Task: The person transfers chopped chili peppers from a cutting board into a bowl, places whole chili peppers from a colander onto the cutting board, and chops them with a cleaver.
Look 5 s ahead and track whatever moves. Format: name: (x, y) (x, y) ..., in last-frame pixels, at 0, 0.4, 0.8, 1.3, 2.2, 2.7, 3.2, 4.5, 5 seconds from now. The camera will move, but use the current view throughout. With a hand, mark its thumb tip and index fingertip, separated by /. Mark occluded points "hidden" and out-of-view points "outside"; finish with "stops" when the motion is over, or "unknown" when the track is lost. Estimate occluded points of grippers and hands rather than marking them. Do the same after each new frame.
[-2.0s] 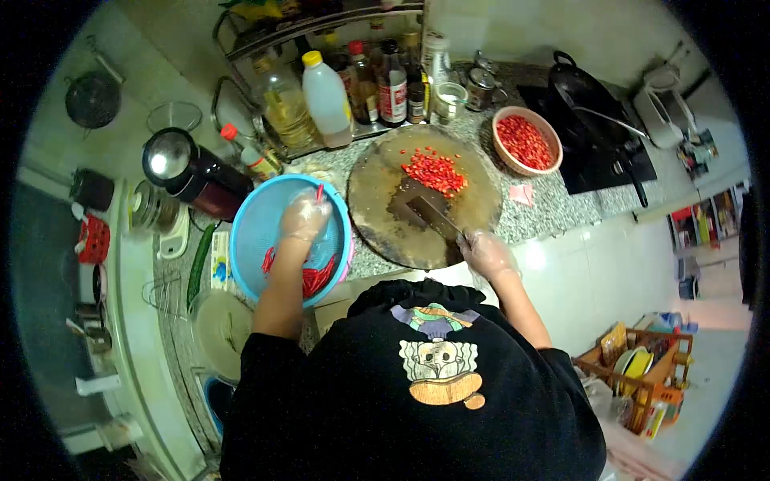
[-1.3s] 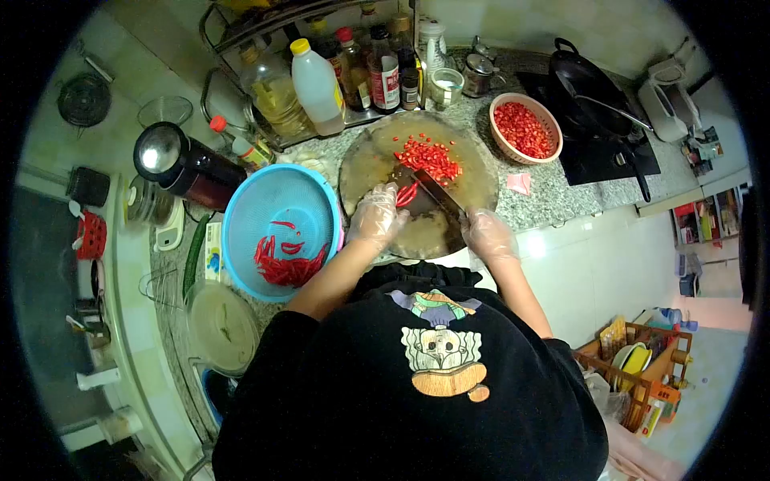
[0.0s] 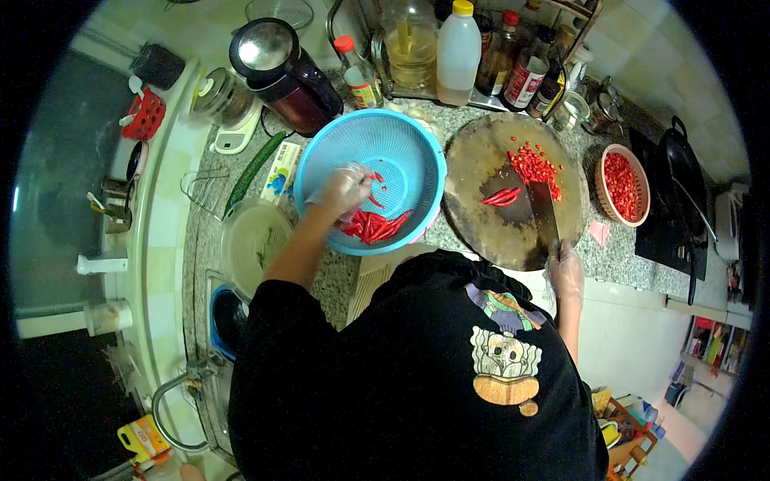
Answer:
cleaver: (545, 215) (545, 213) (545, 211) (543, 211) (536, 209) (527, 202) (528, 197) (516, 198) (500, 181)
bunch of whole red chilies: (369, 179) (376, 177) (401, 217) (398, 218) (505, 191) (503, 190) (504, 190) hidden hidden
left hand: (372, 188)/(372, 182) (372, 178)/(373, 169) (400, 221)/(387, 217) (404, 222)/(389, 215) (514, 198)/(505, 170) (497, 209)/(497, 189) (501, 206)/(501, 194) stops
right hand: (554, 247)/(558, 250) (552, 244)/(558, 246) (552, 243)/(558, 242) (552, 243)/(556, 247) (546, 244)/(549, 246) (541, 241)/(545, 240) (544, 242)/(546, 238) (538, 243)/(541, 229) (525, 218)/(526, 211)

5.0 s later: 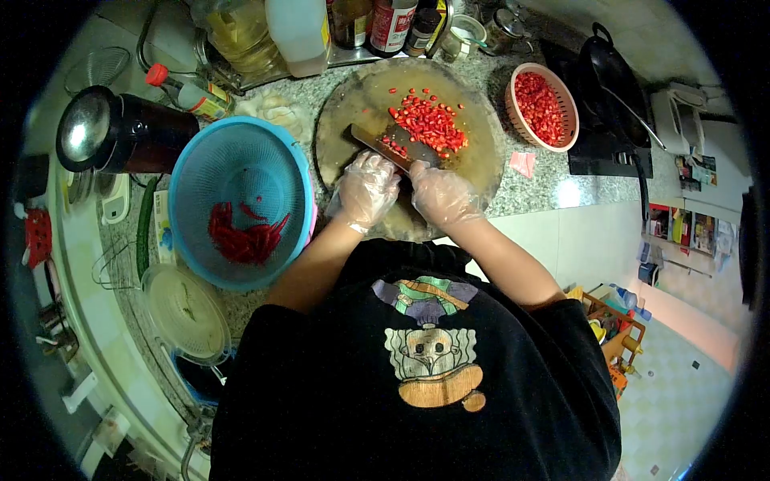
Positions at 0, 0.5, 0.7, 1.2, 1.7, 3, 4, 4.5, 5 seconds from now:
cleaver: (386, 149) (411, 165) (404, 165) (417, 169) (385, 156) (382, 158) (391, 165) (407, 168) (378, 158)
left hand: (394, 180)/(394, 162) (394, 181)/(394, 167) (394, 180)/(392, 167) (393, 181)/(394, 170) (391, 184)/(392, 174) (386, 185)/(389, 176) (389, 187)/(389, 179) (387, 186)/(392, 175) (386, 188)/(387, 179)
right hand: (426, 184)/(427, 173) (450, 202)/(450, 197) (445, 197)/(445, 193) (454, 197)/(455, 194) (427, 180)/(429, 175) (412, 176)/(425, 180) (421, 182)/(434, 188) (434, 186)/(448, 198) (405, 174)/(423, 187)

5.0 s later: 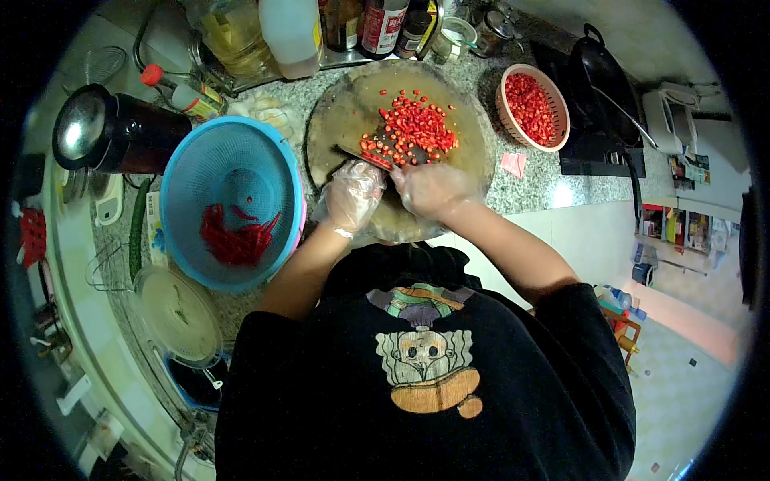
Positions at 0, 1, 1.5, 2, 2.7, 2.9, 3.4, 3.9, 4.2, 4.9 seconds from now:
cleaver: (368, 159) (362, 157) (388, 175) (374, 158) (367, 170) (376, 163) (373, 176) (374, 178) (369, 178) (384, 146)
left hand: (377, 188)/(377, 180) (375, 186)/(374, 181) (371, 189)/(373, 184) (378, 190)/(378, 181) (374, 195)/(373, 189) (377, 194)/(376, 186) (368, 193)/(368, 186) (363, 202)/(363, 196) (362, 201)/(364, 196) (256, 201)/(269, 206)
right hand: (395, 174)/(413, 187) (392, 171)/(411, 189) (414, 192)/(431, 203) (399, 178)/(417, 194) (395, 191)/(416, 205) (401, 188)/(419, 202) (397, 194)/(419, 207) (400, 202)/(420, 209) (395, 204)/(412, 208) (408, 159)/(424, 171)

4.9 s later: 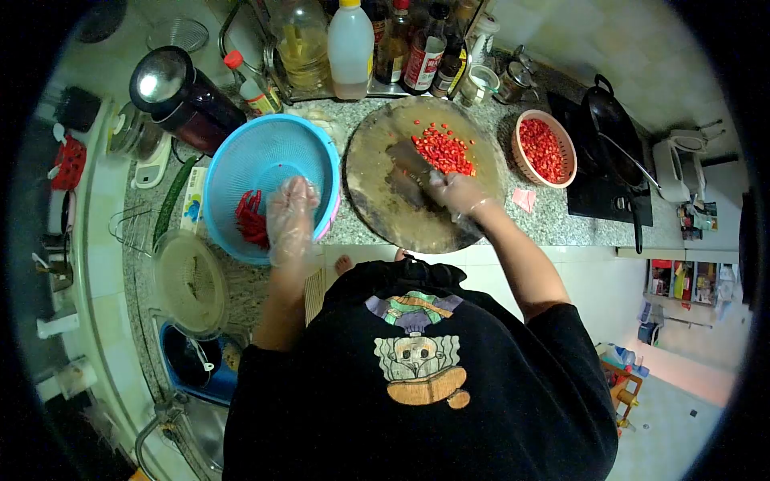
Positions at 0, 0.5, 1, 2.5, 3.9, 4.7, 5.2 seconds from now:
cleaver: (413, 165) (449, 194) (445, 147) (454, 181) (461, 197) (456, 191) (443, 189)
bunch of whole red chilies: hidden hidden (255, 205) (271, 175) (420, 185) stops
left hand: (302, 181)/(311, 188) (229, 204)/(232, 203) (256, 209)/(245, 206) (276, 181)/(277, 179) (409, 202)/(409, 188) (427, 193)/(423, 163) (421, 203)/(416, 181)
right hand: (431, 177)/(444, 192) (470, 209)/(475, 195) (456, 178)/(466, 176) (462, 212)/(470, 212) (478, 228)/(477, 229) (470, 228)/(472, 226) (461, 228)/(464, 224)

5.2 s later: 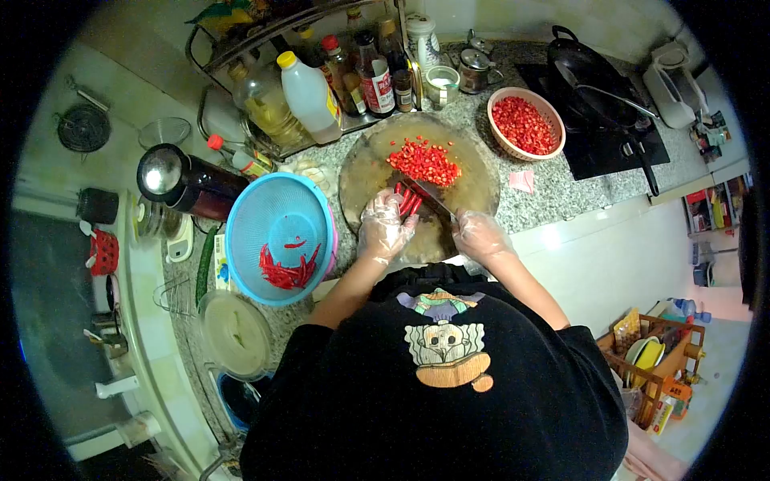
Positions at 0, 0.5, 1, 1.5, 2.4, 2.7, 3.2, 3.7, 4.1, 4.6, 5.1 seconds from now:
cleaver: (430, 198) (421, 196) (414, 191) (407, 195) (414, 196) (412, 194) (414, 192) (395, 192) (414, 191) stops
left hand: (412, 217)/(400, 199) (404, 210)/(400, 200) (403, 207)/(400, 198) (403, 208)/(400, 202) (402, 207)/(400, 205) (401, 207)/(398, 204) (400, 207)/(400, 205) (400, 208)/(398, 206) (402, 208)/(398, 204) (398, 212)/(394, 209) (397, 211)/(395, 210)
right hand: (457, 230)/(461, 225) (455, 227)/(458, 222) (450, 221)/(451, 218) (445, 217)/(445, 212) (450, 220)/(452, 217) (448, 218)/(449, 218) (448, 214)/(451, 211) (427, 209)/(430, 209) (443, 213)/(449, 209) (437, 219)/(441, 217) (440, 213)/(445, 210)

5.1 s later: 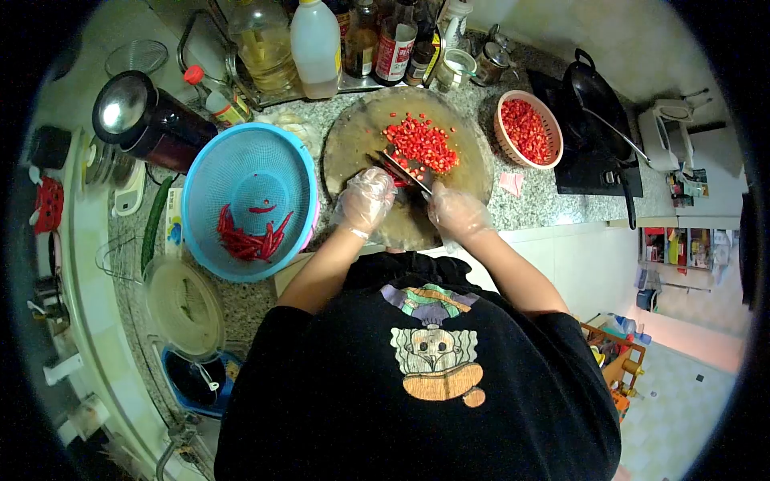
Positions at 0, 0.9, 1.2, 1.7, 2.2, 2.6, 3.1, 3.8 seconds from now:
cleaver: (408, 172) (407, 168) (406, 178) (382, 158) (407, 178) (380, 172) (399, 186) (402, 179)
right hand: (436, 201)/(440, 199) (430, 197)/(436, 195) (437, 213)/(439, 210) (410, 188)/(416, 187) (437, 215)/(441, 212) (415, 199)/(418, 197) (433, 215)/(435, 212) (428, 210)/(434, 207)

